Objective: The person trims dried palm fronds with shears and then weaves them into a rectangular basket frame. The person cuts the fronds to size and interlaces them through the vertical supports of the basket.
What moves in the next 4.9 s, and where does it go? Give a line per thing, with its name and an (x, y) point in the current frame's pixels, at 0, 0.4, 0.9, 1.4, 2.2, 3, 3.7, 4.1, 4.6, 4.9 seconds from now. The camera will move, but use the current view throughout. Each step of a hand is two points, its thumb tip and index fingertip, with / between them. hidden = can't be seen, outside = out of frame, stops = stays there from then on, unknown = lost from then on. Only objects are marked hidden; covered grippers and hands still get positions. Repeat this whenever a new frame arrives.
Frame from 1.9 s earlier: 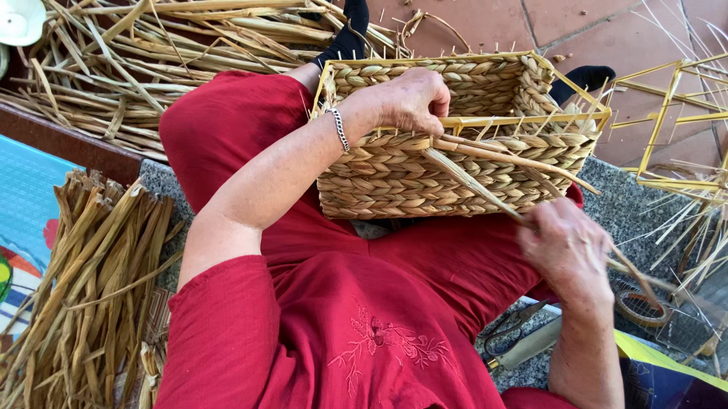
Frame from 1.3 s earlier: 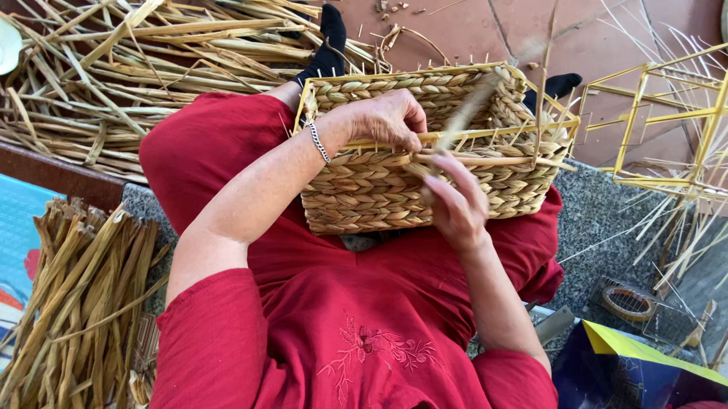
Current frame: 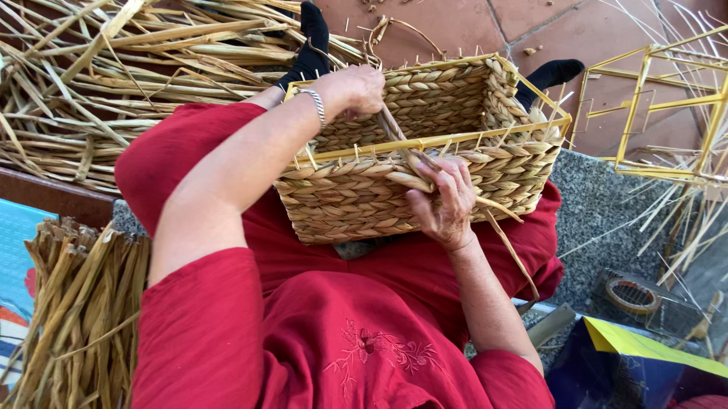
rectangular woven basket: (419, 153) (424, 153) (422, 151) (423, 151) (422, 149) (412, 147) (380, 141) (392, 144) stops
wide dried palm frond: (390, 123) (374, 117) (434, 76) (479, 103) (498, 93) (464, 161) (438, 174) (449, 169) (438, 157) (438, 174)
short dried palm frond: (483, 202) (489, 205) (495, 203) (504, 202) (449, 179) (449, 179) (449, 179) (449, 179) (422, 154) hidden
left hand: (371, 109)/(364, 111) (354, 75)/(344, 67) (415, 137)/(399, 140) (452, 111)/(433, 137) (368, 136)/(370, 102) (324, 121)/(299, 128) (322, 59)/(286, 61) (345, 61)/(337, 49) (406, 128)/(428, 122) (407, 169)/(423, 142)
right hand: (413, 186)/(424, 167) (401, 184)/(405, 169) (405, 171)/(411, 158) (435, 170)/(442, 172) (447, 142)/(445, 138) (498, 185)/(512, 197) (471, 213)/(480, 221) (493, 206)/(511, 202) (421, 175)/(429, 173) (438, 144)/(439, 147)

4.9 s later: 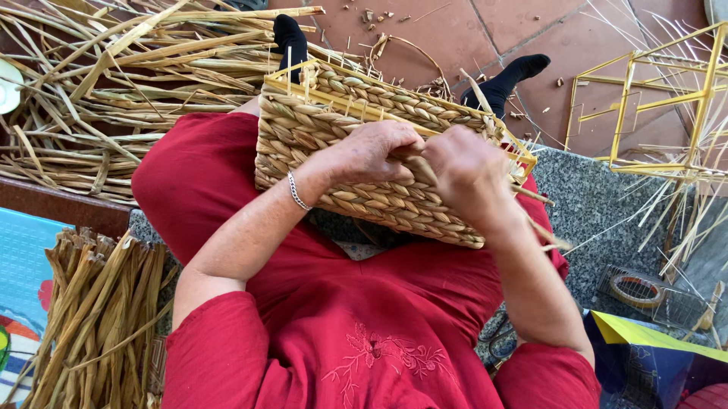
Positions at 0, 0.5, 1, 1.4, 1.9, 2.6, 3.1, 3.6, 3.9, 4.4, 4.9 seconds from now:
rectangular woven basket: (389, 150) (390, 149) (391, 144) (387, 147) (389, 147) (391, 148) (389, 150) (396, 146) (409, 142) (419, 133) (403, 135)
wide dried palm frond: (438, 179) (441, 207) (437, 186) (447, 173) (462, 148) (541, 187) (545, 191) (541, 197) (542, 218) (485, 190) (480, 210)
short dried palm frond: hidden hidden hidden hidden (487, 206) (537, 194) (509, 207) (548, 173) (558, 210) (566, 200) (510, 203)
thin pale stick: (609, 227) (609, 227) (609, 227) (609, 227) (609, 227) (609, 227) (609, 227) (609, 227) (609, 227) (609, 227) (637, 224)
left hand: (407, 176)/(421, 149) (406, 156)/(406, 148) (419, 138)/(428, 127) (427, 142)/(428, 143) (433, 162)/(427, 155) (430, 159)/(450, 140) (422, 152)/(444, 128) (421, 161)/(425, 156) (427, 153)/(422, 148) (430, 136)/(434, 112) (403, 141)/(406, 121)
right hand: (434, 151)/(435, 154) (430, 148)/(448, 152) (445, 180)/(456, 174) (464, 187)/(472, 192) (475, 140)/(483, 140) (459, 150)/(478, 152) (456, 146)/(474, 157) (450, 154)/(476, 164) (454, 165)/(472, 179) (503, 202)/(522, 214) (578, 243)/(588, 243)

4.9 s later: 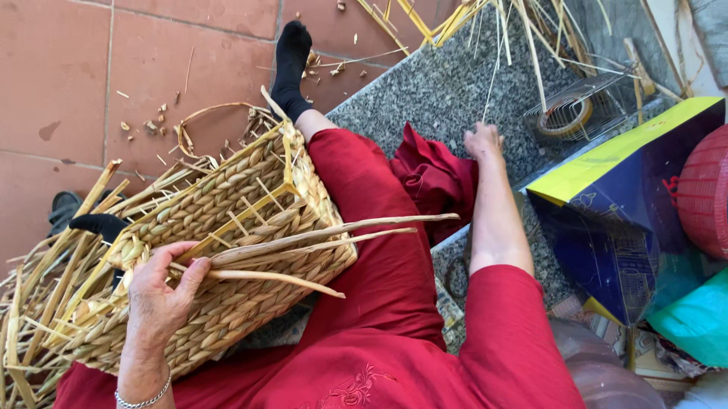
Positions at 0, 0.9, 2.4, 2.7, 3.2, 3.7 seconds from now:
rectangular woven basket: (205, 256) (182, 287) (180, 290) (183, 291) (176, 307) (193, 291)
wide dried palm frond: (330, 232) (316, 232) (273, 239) (279, 237) (253, 259) (259, 247)
short dried palm frond: (279, 277) (277, 273) (277, 272) (287, 269) (272, 326) (295, 285)
thin pale stick: (494, 70) (463, 124) (309, 157) (243, 166) (180, 194) (199, 190)
left hand: (207, 263)/(194, 246) (212, 257)/(198, 246) (214, 284)/(207, 268) (239, 267)/(232, 257) (224, 293)/(210, 284) (221, 252)/(209, 248)
right hand: (468, 131)/(477, 121) (457, 133)/(472, 115) (296, 199)/(295, 195) (242, 196)/(232, 185) (192, 231)/(194, 224) (200, 237)/(200, 230)

